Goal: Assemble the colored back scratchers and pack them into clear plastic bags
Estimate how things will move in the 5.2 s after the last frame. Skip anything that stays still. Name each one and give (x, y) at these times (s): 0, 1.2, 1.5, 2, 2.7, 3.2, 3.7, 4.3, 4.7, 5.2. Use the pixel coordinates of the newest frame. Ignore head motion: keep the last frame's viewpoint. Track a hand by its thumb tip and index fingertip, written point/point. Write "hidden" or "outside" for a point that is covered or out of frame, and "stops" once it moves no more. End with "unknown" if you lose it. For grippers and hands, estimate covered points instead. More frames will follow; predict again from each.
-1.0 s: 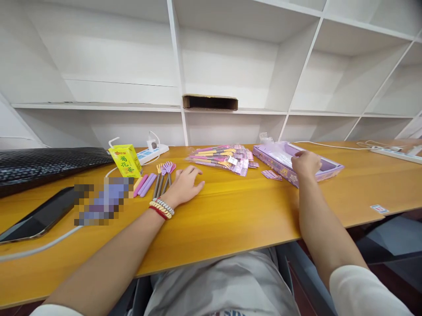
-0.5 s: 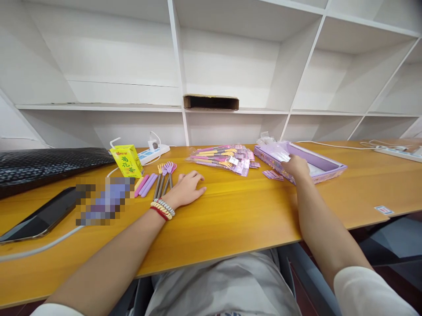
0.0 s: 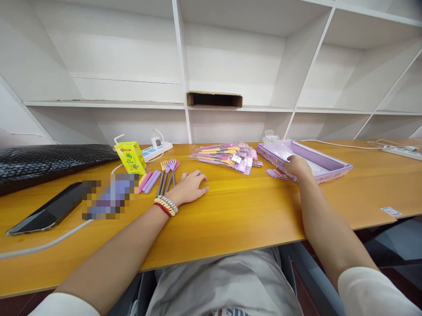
clear plastic bag: (278, 149) (281, 151) (281, 149) (238, 159) (231, 216) (227, 222) (209, 234) (189, 230) (191, 230) (192, 228)
small pink header card: hidden hidden hidden hidden hidden hidden (222, 176) (224, 182) (231, 174) hidden
left hand: (209, 187)/(207, 183) (209, 186)/(207, 184) (209, 187)/(207, 183) (188, 158)/(193, 160) (216, 185)/(217, 177) (217, 179)/(213, 170) (218, 190)/(219, 177) (218, 194)/(222, 181) (217, 194)/(219, 182) (216, 194)/(219, 182)
right hand: (285, 166)/(287, 162) (282, 167)/(286, 162) (289, 161)/(289, 155) (245, 166)/(237, 170) (229, 183)/(216, 186) (227, 191)/(215, 197) (225, 181)/(220, 164) (228, 179)/(227, 178) (233, 169)/(235, 171) (276, 167)/(280, 166)

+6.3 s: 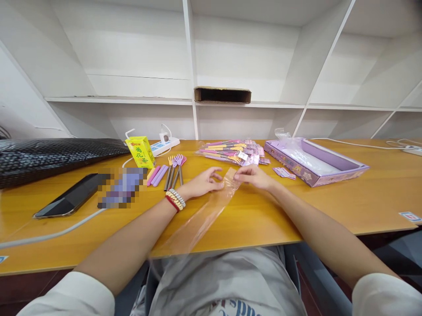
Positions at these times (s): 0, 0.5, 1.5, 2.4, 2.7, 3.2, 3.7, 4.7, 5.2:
clear plastic bag: (199, 219) (306, 128) (292, 148) hidden hidden hidden hidden hidden hidden
clear plastic bag with pink header: hidden hidden hidden hidden hidden hidden hidden (230, 183) (218, 171)
pink telescopic back scratcher: hidden hidden hidden hidden hidden hidden hidden (227, 185) (216, 176)
left hand: (223, 184)/(223, 172) (205, 159)/(204, 159) (216, 170)/(213, 166) (211, 178)/(210, 176) (189, 171)/(185, 164) (185, 173)/(183, 166) (203, 173)/(200, 166) (223, 183)/(221, 188) (222, 174)/(222, 172)
right hand: (238, 176)/(236, 178) (302, 151)/(308, 148) (296, 159)/(309, 157) (245, 170)/(242, 169) (246, 170)/(243, 163) (242, 171)/(237, 161) (247, 161)/(249, 142) (242, 166)/(239, 155) (234, 179)/(227, 161)

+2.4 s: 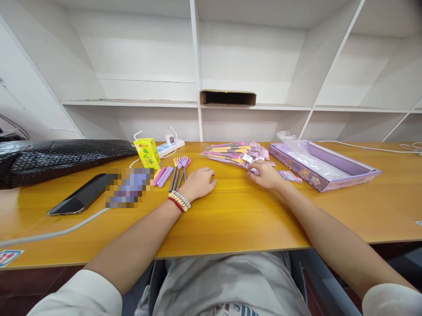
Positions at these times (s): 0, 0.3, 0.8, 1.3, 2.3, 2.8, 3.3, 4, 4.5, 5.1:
clear plastic bag with pink header: hidden hidden hidden hidden (235, 185) (223, 173) (209, 161) (202, 158) (200, 164) (199, 165)
pink telescopic back scratcher: hidden hidden hidden hidden (231, 187) (221, 178) (212, 165) (211, 165) (214, 170) (225, 173)
left hand: (216, 180)/(215, 178) (195, 172)/(191, 166) (190, 175)/(188, 167) (208, 175)/(205, 167) (228, 185)/(225, 190) (227, 177)/(227, 174) (219, 165)/(216, 162) (217, 164)/(212, 163) (208, 156)/(209, 156) (201, 155)/(203, 160)
right hand: (250, 173)/(247, 171) (251, 172)/(248, 165) (246, 174)/(242, 163) (252, 163)/(255, 145) (247, 169)/(244, 157) (239, 182)/(232, 163) (242, 190)/(235, 189) (236, 185)/(236, 190) (238, 186)/(240, 188) (248, 184)/(248, 184)

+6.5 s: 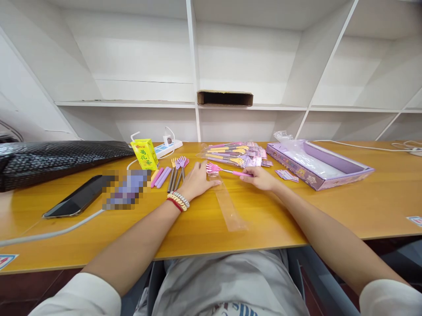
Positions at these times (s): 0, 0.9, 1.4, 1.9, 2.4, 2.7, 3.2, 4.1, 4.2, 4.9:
pink telescopic back scratcher: (231, 172) (248, 165) (254, 163) (243, 170) (232, 171) (232, 175) (230, 176) (223, 182) (223, 182) (216, 184)
left hand: (219, 182)/(208, 164) (221, 175)/(219, 164) (226, 196)/(228, 187) (224, 182)/(230, 174) (220, 174)/(211, 182) (221, 175)/(210, 184) (217, 175)/(217, 177) (222, 185)/(231, 181) (226, 186)/(231, 182) (229, 188)/(230, 185)
right hand: (242, 178)/(244, 180) (244, 171)/(249, 172) (254, 156)/(247, 166) (245, 167)/(235, 170) (246, 165)/(247, 163) (245, 168)/(253, 176) (244, 171)/(243, 176) (238, 179)/(244, 186) (239, 182)/(242, 187) (236, 189)/(234, 190)

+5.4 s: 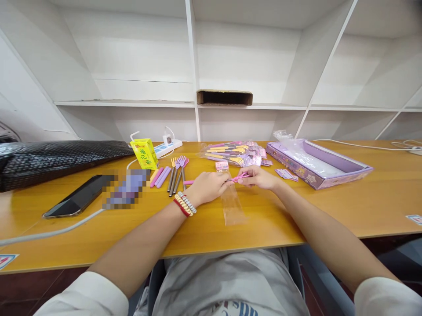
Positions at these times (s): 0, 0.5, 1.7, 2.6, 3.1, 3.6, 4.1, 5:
pink telescopic back scratcher: (219, 181) (226, 180) (232, 154) (226, 153) (230, 153) (234, 155) (227, 169) (232, 164)
left hand: (232, 183)/(227, 183) (234, 182)/(232, 182) (160, 147)/(157, 159) (165, 155)/(165, 157) (162, 155)/(161, 158) (179, 160)/(174, 164) (216, 173)/(211, 172) (223, 173)/(217, 174)
right hand: (238, 182)/(240, 184) (248, 179)/(250, 178) (325, 149)/(328, 152) (314, 144)/(320, 145) (331, 142)/(329, 144) unknown

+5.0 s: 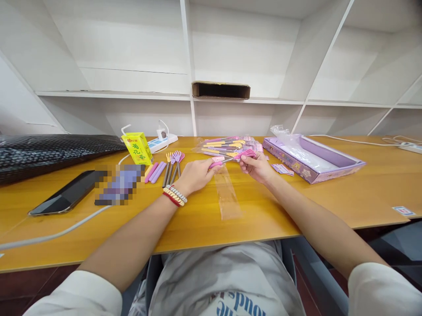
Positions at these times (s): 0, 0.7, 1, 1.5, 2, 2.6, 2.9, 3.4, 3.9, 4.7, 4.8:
pink telescopic back scratcher: (228, 160) (240, 162) (241, 161) (241, 162) (246, 157) (255, 147) (252, 144) (257, 148) stops
left hand: (219, 168)/(214, 170) (230, 170)/(228, 172) (231, 169)/(228, 173) (231, 171)/(229, 174) (223, 169)/(220, 173) (226, 167)/(225, 166) (228, 169)/(224, 163) (232, 177)/(224, 173) (235, 176)/(230, 174) stops
right hand: (240, 160)/(238, 160) (235, 166)/(233, 164) (238, 166)/(237, 162) (242, 165)/(243, 161) (256, 154)/(259, 153) (241, 144)/(238, 155) (234, 135)/(240, 155) (228, 155)/(244, 160) (232, 153)/(246, 158) stops

